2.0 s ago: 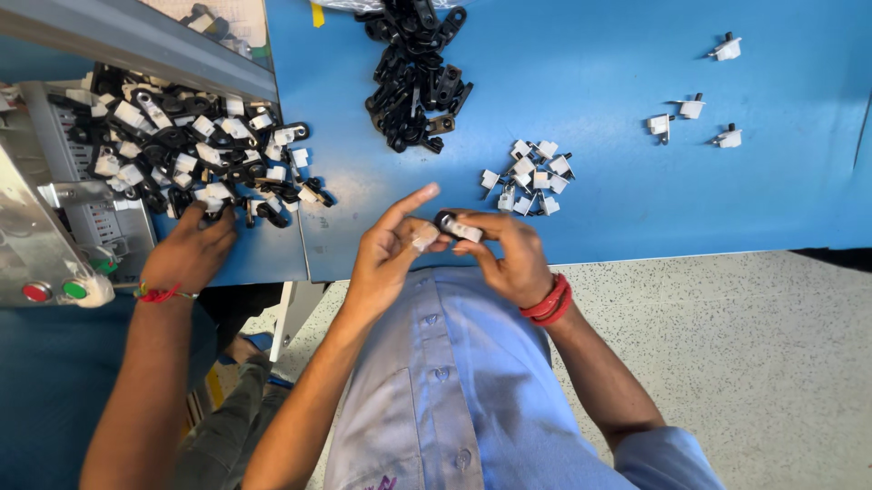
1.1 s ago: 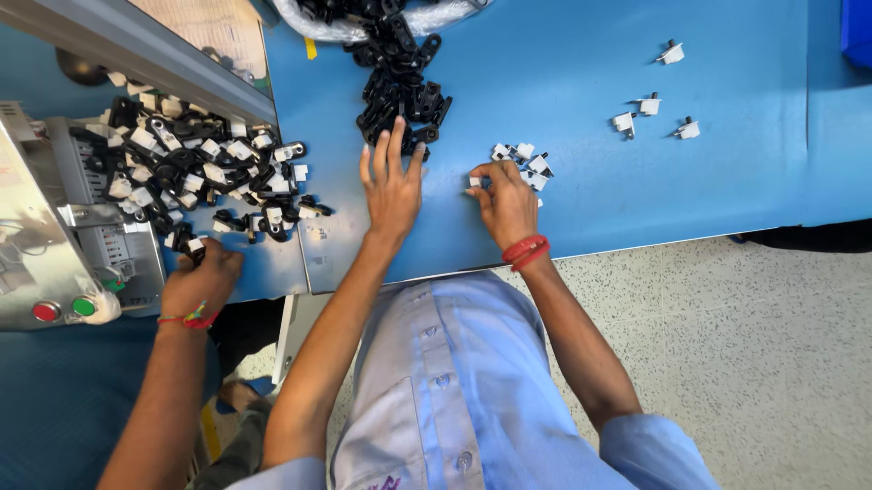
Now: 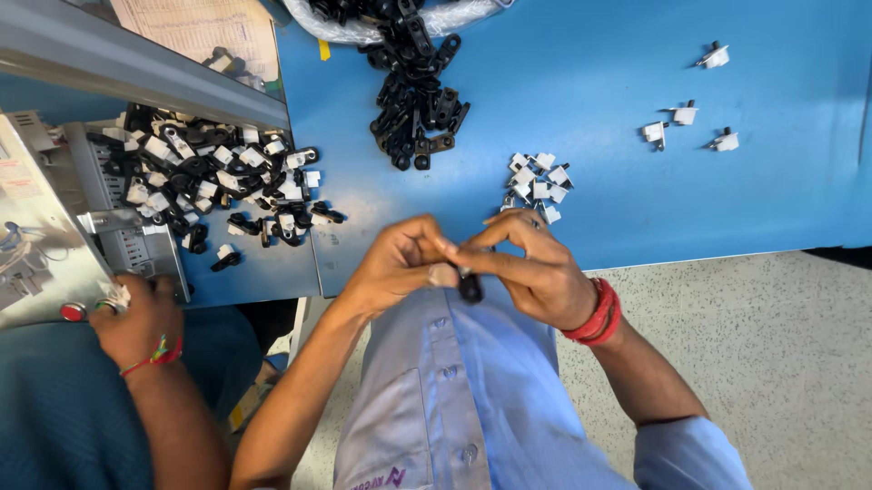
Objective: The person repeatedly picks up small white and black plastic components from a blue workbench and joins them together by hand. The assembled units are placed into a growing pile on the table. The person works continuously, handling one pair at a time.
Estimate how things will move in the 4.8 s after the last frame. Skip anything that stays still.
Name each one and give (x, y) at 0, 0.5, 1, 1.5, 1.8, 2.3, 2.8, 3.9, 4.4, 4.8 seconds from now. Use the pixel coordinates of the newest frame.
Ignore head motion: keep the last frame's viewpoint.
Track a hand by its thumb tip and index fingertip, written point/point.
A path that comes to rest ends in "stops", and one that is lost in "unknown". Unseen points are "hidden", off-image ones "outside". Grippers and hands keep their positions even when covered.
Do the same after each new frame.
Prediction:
white plastic block with pin: (467, 269) (463, 243) (469, 240) (476, 242) (471, 248) (490, 258) (498, 254) (464, 239) (253, 226) hidden
black plastic lever: (470, 287) (447, 236) (455, 235) (456, 227) (453, 225) (481, 229) (501, 226) (458, 251) (233, 222) hidden
group of four white plastic blocks: (691, 118) (691, 118) (691, 118) (691, 118) (691, 118) (691, 118) (691, 118) (691, 118) (691, 118) (619, 99)
left hand: (448, 262)/(447, 249) (440, 253)/(436, 227) (422, 250)/(437, 232) (426, 223)/(447, 225) (449, 232)/(449, 224) (466, 246)/(478, 225) (479, 244)/(490, 222) (441, 243)/(445, 237) (259, 240)/(242, 232) (264, 225)/(214, 237)
right hand: (489, 255)/(456, 252) (459, 258)/(463, 221) (453, 250)/(482, 229) (461, 239)/(482, 229) (454, 268)/(472, 232) (467, 287)/(491, 238) (473, 285)/(510, 234) (468, 249)/(454, 219) (682, 125)/(729, 105) (615, 105)/(631, 71)

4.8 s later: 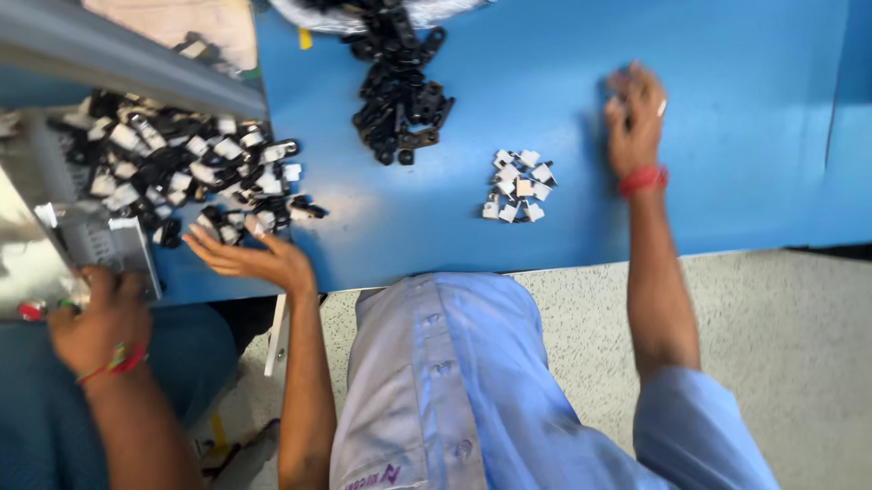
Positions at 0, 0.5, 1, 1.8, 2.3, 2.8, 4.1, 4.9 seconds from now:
group of four white plastic blocks: (620, 98) (518, 161) stops
white plastic block with pin: (490, 210) (490, 210) (444, 220) (370, 250) (417, 281) (430, 321) (451, 286) (430, 320)
black plastic lever: hidden hidden (398, 205) (404, 220) (447, 273) (447, 298) (448, 254) (436, 263)
left hand: (249, 217)/(195, 229) (393, 156)/(394, 136) (394, 226)/(388, 200) (408, 240)/(392, 211) (430, 262)/(445, 244) (434, 275)/(444, 271) (429, 258)/(437, 256) (414, 254)/(426, 247)
right hand: (610, 102)/(627, 68) (523, 176)/(524, 156) (454, 215)/(450, 200) (413, 237)/(410, 215) (456, 253)/(452, 238) (463, 284)/(454, 278) (460, 262)/(479, 251) (438, 306)/(448, 273)

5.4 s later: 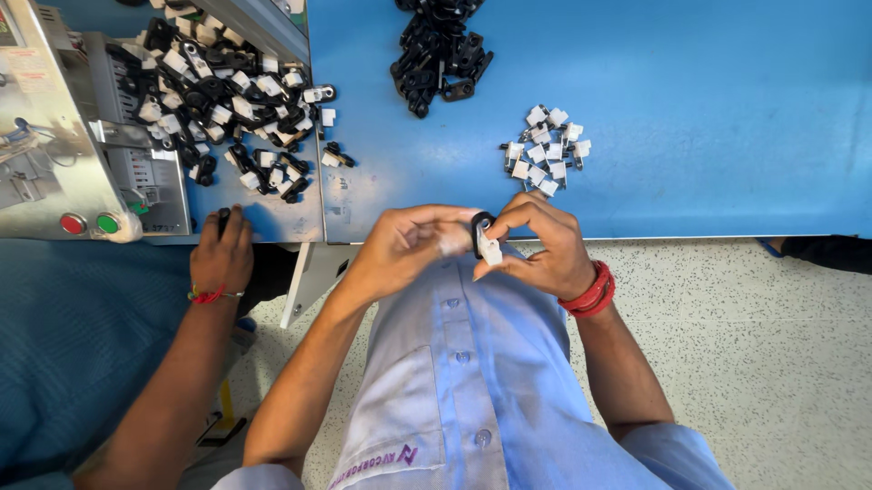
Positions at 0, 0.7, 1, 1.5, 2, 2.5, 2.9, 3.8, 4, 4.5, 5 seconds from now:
white plastic block with pin: (490, 252) (465, 218) (287, 144) hidden hidden hidden hidden hidden hidden hidden hidden
black plastic lever: (481, 226) (446, 221) hidden hidden hidden hidden hidden hidden hidden hidden hidden
white plastic block with pin: hidden hidden (520, 214) (509, 203) (513, 195) (506, 286) (511, 275) (521, 229) (535, 218) (527, 214) (486, 250)
black plastic lever: hidden hidden hidden (408, 84) (500, 215) (482, 297) (487, 284) (511, 215) (527, 205) (500, 206) (476, 231)
left hand: (458, 243)/(473, 212) (431, 219)/(440, 194) (301, 184)/(283, 153) (413, 99)/(407, 75) (485, 208)/(497, 177) (468, 255)/(506, 271) (473, 259)/(491, 266) (498, 225)/(508, 225) (483, 218)/(493, 211) (466, 205)/(484, 207) (467, 220)/(469, 218)
right hand: (475, 271)/(495, 232) (484, 235)/(488, 181) (505, 233)/(516, 205) (506, 217)/(503, 193) (497, 206)/(525, 184) (517, 285)/(508, 274) (516, 268)/(509, 268) (504, 240)/(533, 213) (514, 234)/(555, 210) (503, 214)/(532, 201) (483, 257)/(487, 231)

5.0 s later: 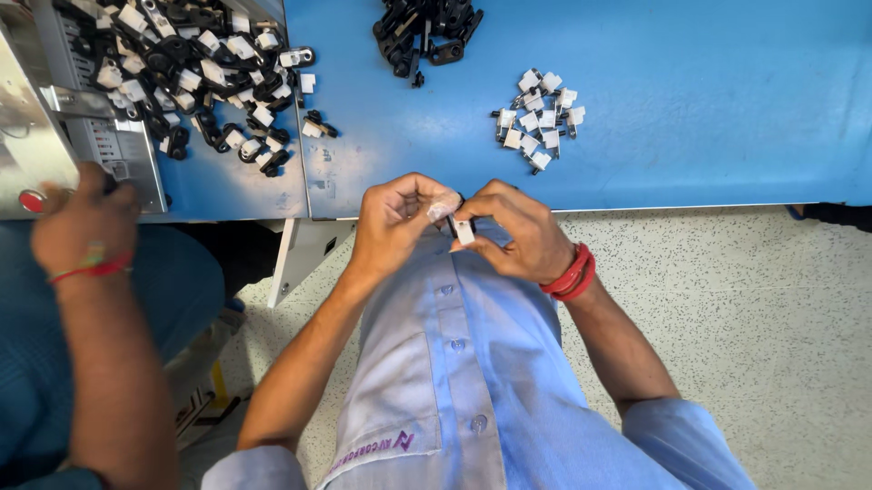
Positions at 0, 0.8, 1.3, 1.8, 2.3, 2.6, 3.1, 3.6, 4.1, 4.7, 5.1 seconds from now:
white plastic block with pin: (465, 231) (505, 222) (499, 204) (442, 202) hidden hidden hidden hidden hidden hidden hidden
black plastic lever: (455, 212) (503, 188) (490, 175) (430, 206) hidden hidden hidden hidden hidden hidden hidden
white plastic block with pin: hidden (513, 125) (513, 125) (513, 125) (511, 151) (512, 149) (506, 178) (488, 228) (520, 204) (541, 196) (536, 203)
black plastic lever: hidden hidden hidden hidden hidden (436, 112) (477, 184) (470, 243) (490, 201) (510, 192) (500, 189)
left hand: (445, 202)/(449, 200) (481, 211)/(482, 174) (479, 203)/(479, 155) (409, 207)/(421, 188) (365, 146)/(367, 121) (441, 117)/(439, 96) (467, 192)/(461, 166) (456, 231)/(452, 212) (474, 211)/(474, 172) (475, 200)/(486, 187) (469, 192)/(481, 187)
right hand: (461, 238)/(465, 212) (478, 238)/(512, 192) (479, 219)/(505, 177) (447, 218)/(439, 177) (504, 158)/(511, 148) (499, 162)/(506, 143) (492, 185)/(487, 157) (490, 225)/(477, 223) (504, 224)/(512, 180) (509, 203)/(549, 180) (499, 197)/(535, 190)

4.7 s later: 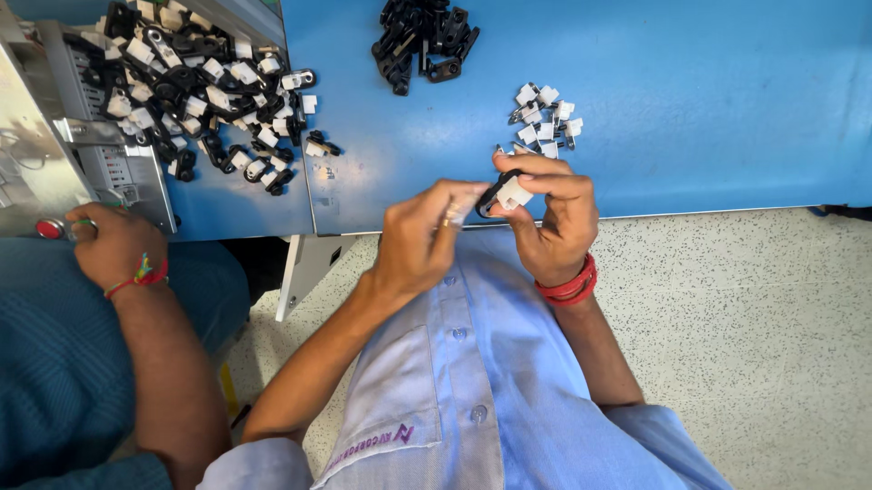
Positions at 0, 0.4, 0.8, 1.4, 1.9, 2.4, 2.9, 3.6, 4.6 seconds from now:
white plastic block with pin: (514, 193) (511, 200) (460, 207) (369, 76) (407, 92) (412, 98) hidden hidden hidden
black plastic lever: (495, 193) (485, 191) (457, 194) (405, 101) (432, 100) (409, 125) hidden hidden hidden
white plastic block with pin: hidden hidden hidden hidden hidden (518, 104) (515, 146) (491, 155) (447, 186)
black plastic lever: hidden hidden hidden hidden hidden hidden hidden (404, 155) (446, 214)
white plastic block with pin: hidden hidden hidden hidden hidden (493, 94) (495, 142) (444, 131) (444, 131)
left hand: (462, 202)/(473, 189) (456, 194)/(468, 190) (455, 198)/(450, 187) (400, 126)/(402, 98) (419, 123)/(415, 79) (397, 132)/(402, 110) (354, 153)/(335, 132) (395, 146)/(399, 143) (433, 207)/(436, 191)
right hand: (492, 203)/(529, 180) (484, 198)/(517, 190) (453, 239)/(471, 195) (392, 159)/(409, 100) (417, 138)/(444, 98) (434, 148)/(443, 86) (513, 154)/(513, 136) (470, 159)/(488, 148) (448, 201)/(452, 177)

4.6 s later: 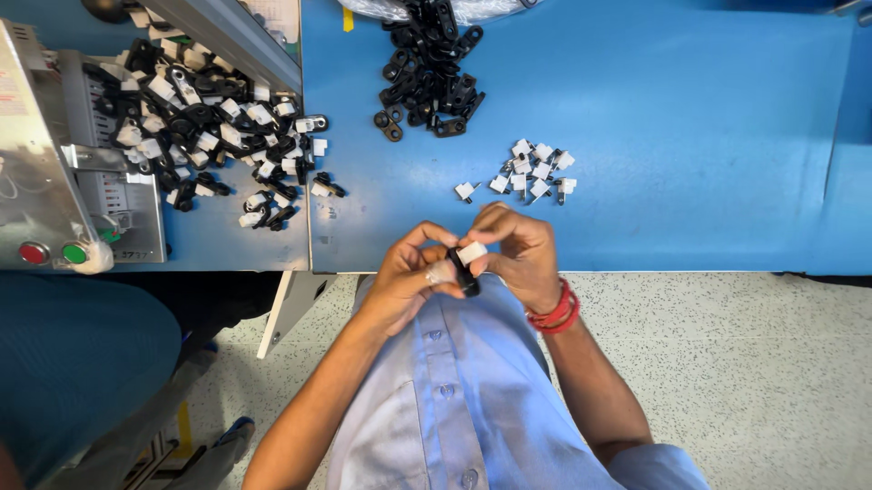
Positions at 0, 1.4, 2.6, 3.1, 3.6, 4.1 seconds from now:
white plastic block with pin: (471, 252) (484, 235) (481, 268) (487, 261) (385, 198) hidden
black plastic lever: (463, 274) (476, 226) (472, 245) (483, 237) (373, 210) hidden
left hand: (449, 264)/(451, 247) (445, 243)/(452, 235) (450, 246)/(462, 237) (465, 251)/(475, 231) (373, 219)/(366, 193) (368, 150)/(346, 122)
right hand: (468, 263)/(474, 240) (477, 242)/(501, 227) (463, 288)/(482, 256) (461, 284)/(491, 244) (461, 233)/(465, 188) (462, 211)/(460, 198)

